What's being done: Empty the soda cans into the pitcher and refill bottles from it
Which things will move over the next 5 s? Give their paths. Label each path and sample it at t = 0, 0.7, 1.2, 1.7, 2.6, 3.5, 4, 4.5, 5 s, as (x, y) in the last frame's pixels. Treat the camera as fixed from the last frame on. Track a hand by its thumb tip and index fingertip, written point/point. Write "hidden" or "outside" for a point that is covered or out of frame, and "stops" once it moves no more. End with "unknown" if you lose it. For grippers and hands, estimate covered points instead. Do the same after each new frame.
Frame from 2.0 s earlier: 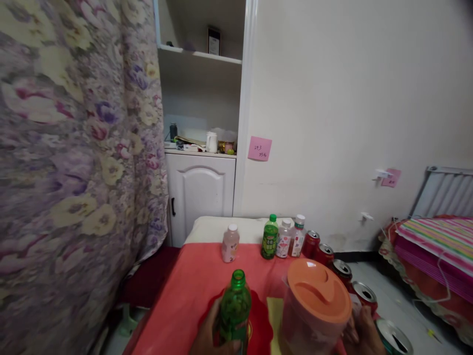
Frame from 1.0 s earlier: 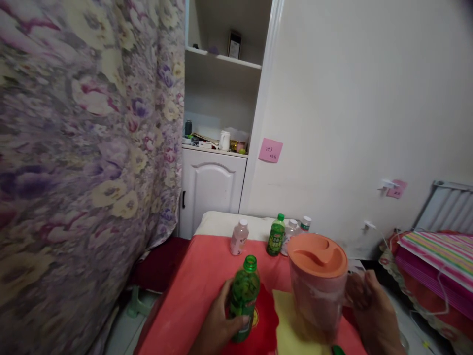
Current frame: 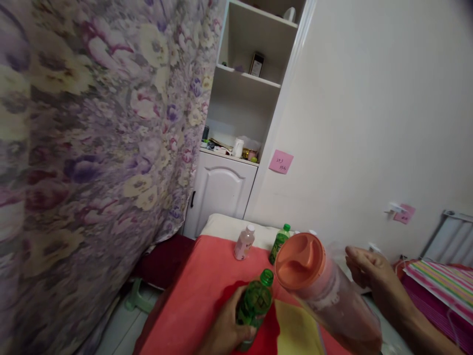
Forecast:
clear pitcher with orange lid: (328, 293) (330, 293) (331, 293) (330, 291) (333, 289) (336, 287) (335, 285) stops
right hand: (345, 247)/(361, 275) (339, 242)/(357, 268) (336, 243)/(355, 267) (333, 242)/(355, 265) (335, 239)/(358, 262) (338, 236)/(361, 258) (337, 235)/(360, 257) stops

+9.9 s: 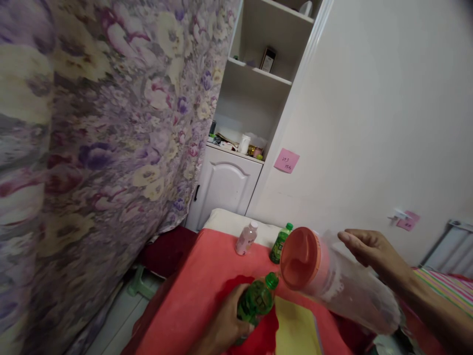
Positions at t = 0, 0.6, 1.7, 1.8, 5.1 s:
clear pitcher with orange lid: (336, 281) (336, 281) (328, 286) (327, 287) (322, 302)
left hand: (249, 334)/(257, 293) (250, 333)/(257, 293) (248, 332)/(257, 291) (248, 331)/(257, 291) (262, 319)/(254, 281)

